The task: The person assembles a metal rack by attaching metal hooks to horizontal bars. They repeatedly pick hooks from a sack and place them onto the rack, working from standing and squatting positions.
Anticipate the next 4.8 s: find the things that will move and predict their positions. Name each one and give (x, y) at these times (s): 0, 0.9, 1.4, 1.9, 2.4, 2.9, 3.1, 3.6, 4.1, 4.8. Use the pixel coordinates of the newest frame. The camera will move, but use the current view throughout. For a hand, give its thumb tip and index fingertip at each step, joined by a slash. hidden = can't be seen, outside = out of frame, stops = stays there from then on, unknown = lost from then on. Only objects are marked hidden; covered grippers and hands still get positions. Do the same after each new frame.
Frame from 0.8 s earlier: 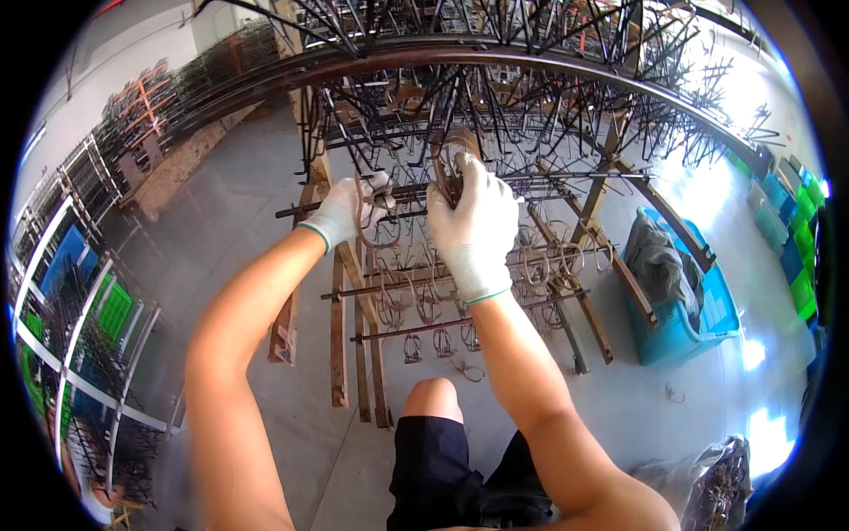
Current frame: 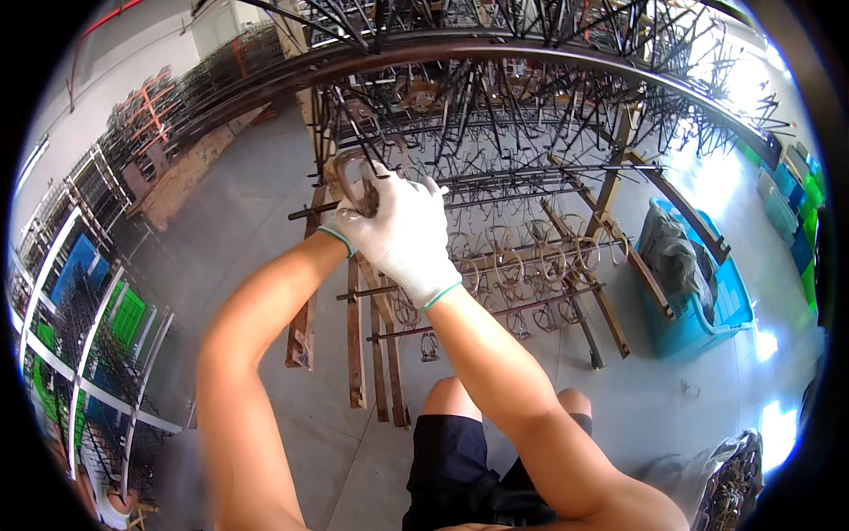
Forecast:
bunch of brown metal loop hooks: (356, 181) (729, 490) hidden hidden hidden hidden hidden hidden hidden hidden
bunch of brown metal loop hooks: hidden hidden (613, 249) (607, 231) (609, 236) (567, 237) (531, 240) (474, 246) (444, 255) (401, 268)
left hand: (401, 185)/(406, 186) (315, 178)/(310, 165) (266, 352)/(261, 342) (421, 291)/(414, 267) (415, 287)/(408, 283) (414, 285)/(409, 283) (418, 285)/(412, 282) (412, 284)/(406, 282) (418, 279)/(420, 274) (410, 268)/(410, 254)
right hand: (351, 209)/(372, 173) (733, 485)/(747, 485) (633, 279)/(639, 257) (607, 236)/(613, 225) (606, 235)/(615, 225) (563, 249)/(572, 241) (524, 258)/(533, 237) (471, 266)/(479, 242) (442, 276)/(453, 248) (402, 290)/(410, 257)

